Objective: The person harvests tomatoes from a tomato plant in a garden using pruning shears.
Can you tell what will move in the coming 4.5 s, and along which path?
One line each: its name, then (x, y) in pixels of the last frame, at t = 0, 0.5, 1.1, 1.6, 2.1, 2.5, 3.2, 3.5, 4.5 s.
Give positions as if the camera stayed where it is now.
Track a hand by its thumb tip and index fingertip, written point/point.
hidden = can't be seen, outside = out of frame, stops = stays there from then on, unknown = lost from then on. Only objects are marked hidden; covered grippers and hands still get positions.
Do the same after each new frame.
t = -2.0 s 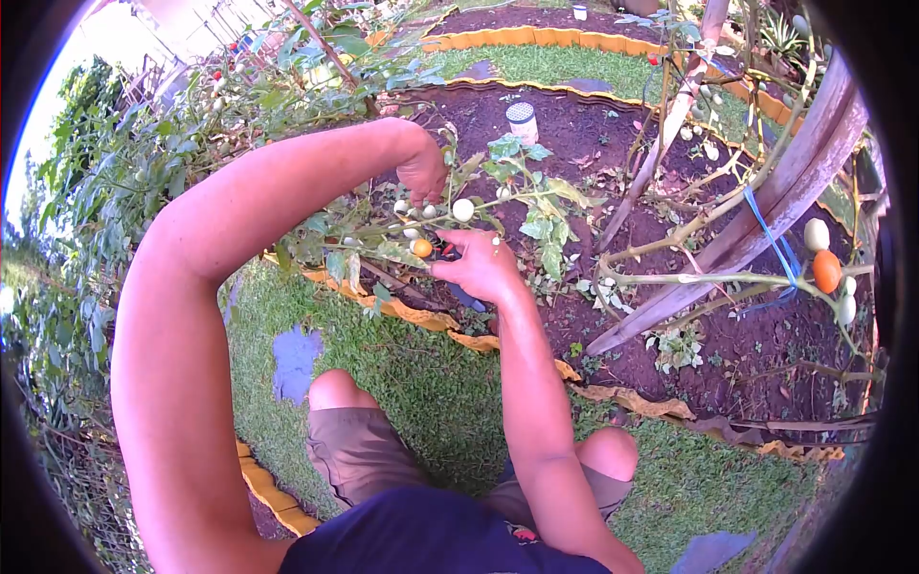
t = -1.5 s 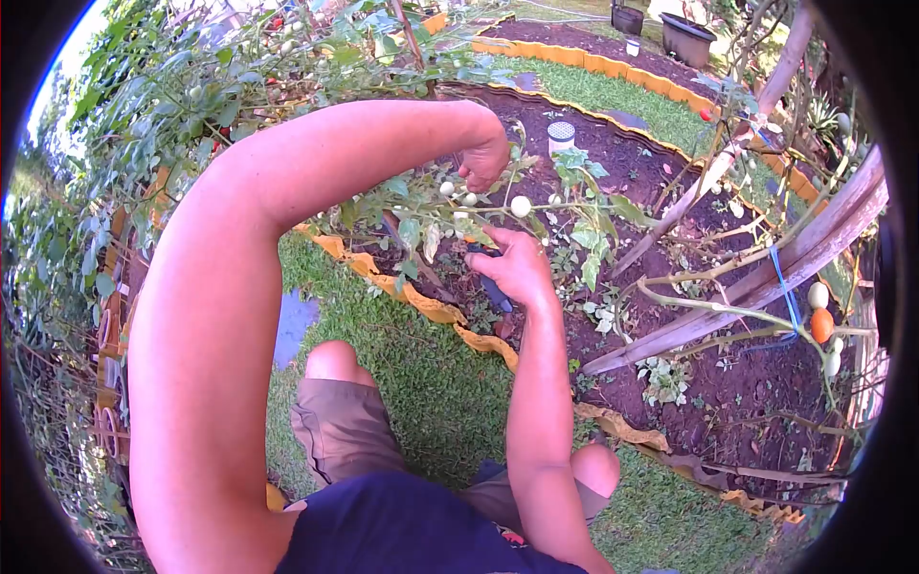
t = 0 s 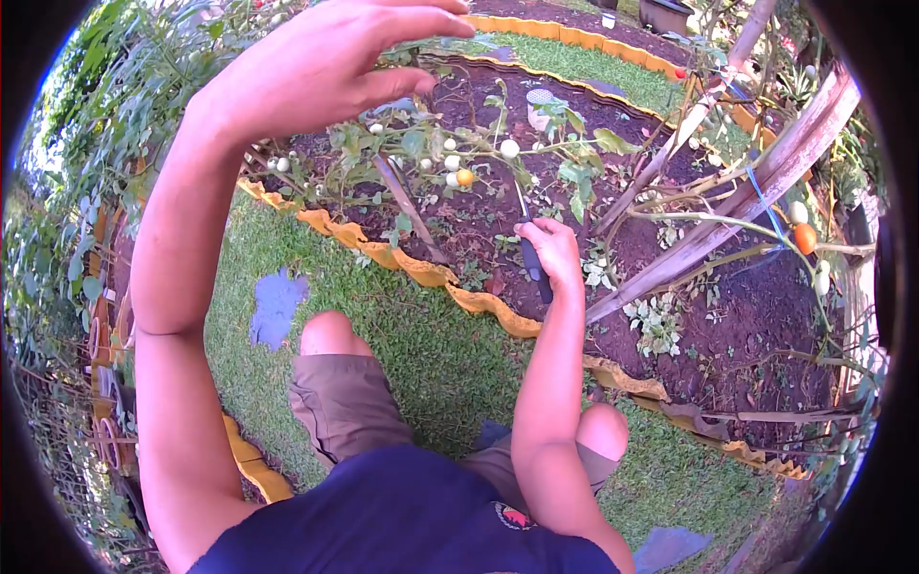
dark-handled pruning shears: (528, 241) (531, 266) (475, 306) (456, 303) (463, 299) (460, 301) (449, 306) (448, 308) (431, 311)
left hand: (425, 87)/(463, 21) (303, 305)/(310, 286) unknown
right hand: (519, 229)/(530, 228) (517, 254)/(525, 258) (461, 305)/(478, 297) (446, 310)/(463, 303) (453, 300)/(470, 297) (450, 305)/(465, 297) (437, 310)/(452, 297) (435, 311)/(450, 299) (419, 319)/(434, 301)

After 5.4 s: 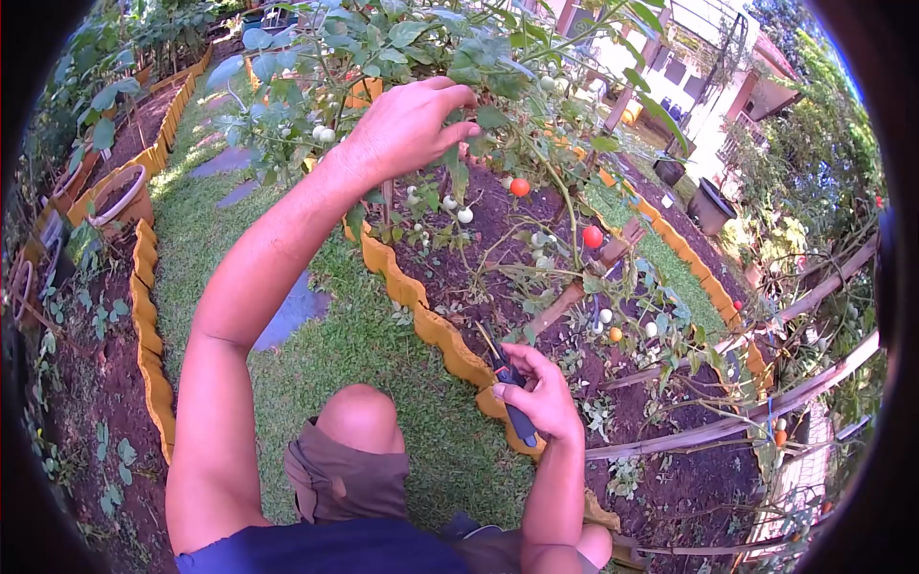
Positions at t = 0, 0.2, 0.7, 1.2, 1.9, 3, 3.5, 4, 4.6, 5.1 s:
dark-handled pruning shears: (510, 387) (519, 327) (518, 182) (501, 143) (509, 224) (448, 441) (433, 405) (453, 475) (578, 517) (228, 305)
left hand: (472, 127)/(464, 99) (466, 120)/(467, 93) (467, 111)/(478, 53) (465, 115)/(469, 54) (448, 121)/(462, 57) (563, 447)/(586, 423) (548, 445)/(571, 426) (503, 412)/(507, 396) (545, 464)/(532, 523) (268, 240)/(261, 280)
right hand: (494, 390)/(502, 349) (503, 337)/(521, 292) (506, 191)/(532, 168) (491, 151)/(513, 150) (500, 236)/(516, 218) (435, 419)/(433, 407) (426, 414)/(431, 403) (445, 468)/(451, 472) (587, 546)/(612, 463) unknown

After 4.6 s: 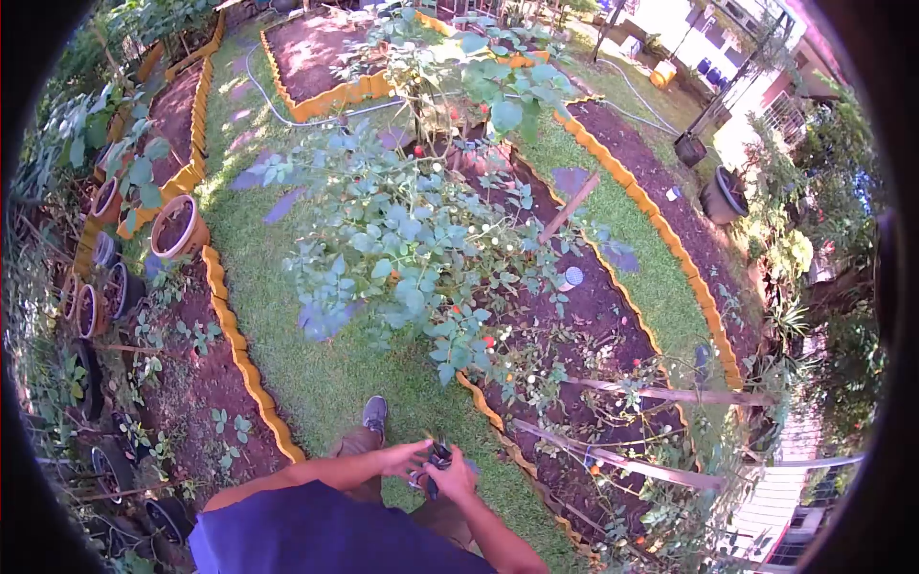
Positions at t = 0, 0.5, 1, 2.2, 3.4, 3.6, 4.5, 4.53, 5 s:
dark-handled pruning shears: (437, 459) (345, 412) (274, 466) (247, 435) (544, 305) (533, 325) (539, 341) stops
left hand: (428, 440)/(431, 457) (353, 403)/(350, 401) (281, 462)/(274, 462) (247, 429)/(249, 430) (571, 301)/(564, 279) (538, 248)/(538, 233) (434, 214)/(434, 209) (434, 215)/(434, 211) (421, 219)/(421, 219)
right hand: (426, 467)/(454, 446) outside/(714, 525) unknown

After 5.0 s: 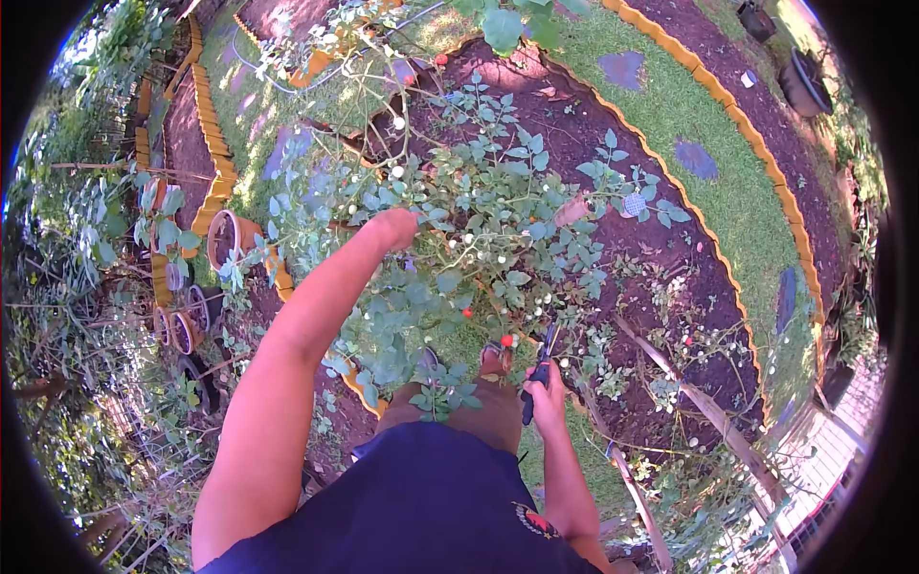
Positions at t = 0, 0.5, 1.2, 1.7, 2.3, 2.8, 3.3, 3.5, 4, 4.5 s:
dark-handled pruning shears: (540, 369) (501, 343) (444, 244) (444, 246) (508, 318) (489, 308) (452, 267) (444, 256) (443, 263) (509, 321)
left hand: (401, 235)/(407, 227) (406, 232)/(417, 229) (417, 227)/(423, 226) (414, 223)/(420, 223) (412, 221)/(423, 218) (426, 257)/(421, 248) (424, 244)/(423, 245) (425, 242)/(424, 243) (421, 240)/(420, 241) (433, 174)/(420, 175)
right hand: (529, 382)/(536, 365) (487, 363)/(521, 327) (455, 250)/(464, 238) (453, 255)/(461, 242) (495, 347)/(534, 318) (478, 341)/(510, 304) (457, 278)/(469, 257) (449, 264)/(461, 248) (448, 275)/(458, 257) (491, 347)/(533, 322)

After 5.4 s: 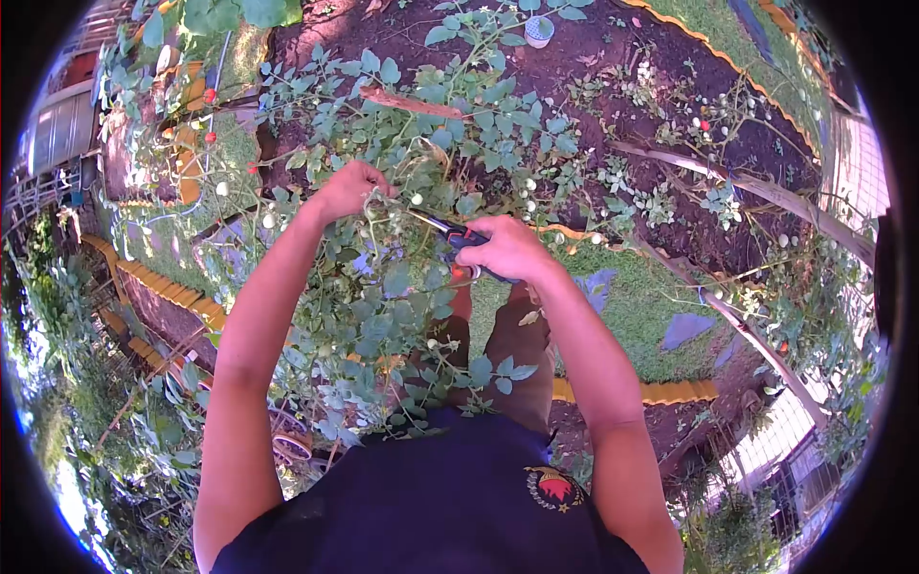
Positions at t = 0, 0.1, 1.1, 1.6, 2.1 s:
dark-handled pruning shears: (464, 238) (454, 232) (438, 228) (519, 255) (588, 332)
withered tomato leaf sprig: (383, 211) (378, 212) (376, 215) (354, 143) (404, 196)
left hand: (393, 193)/(386, 200) (391, 196)/(384, 204) (392, 195)/(379, 199) (345, 179)/(344, 188) (351, 230)/(348, 207)
right hand: (463, 261)/(466, 242) (455, 253)/(457, 238) (442, 241)/(439, 229) (519, 271)/(514, 259) (588, 347)/(582, 333)

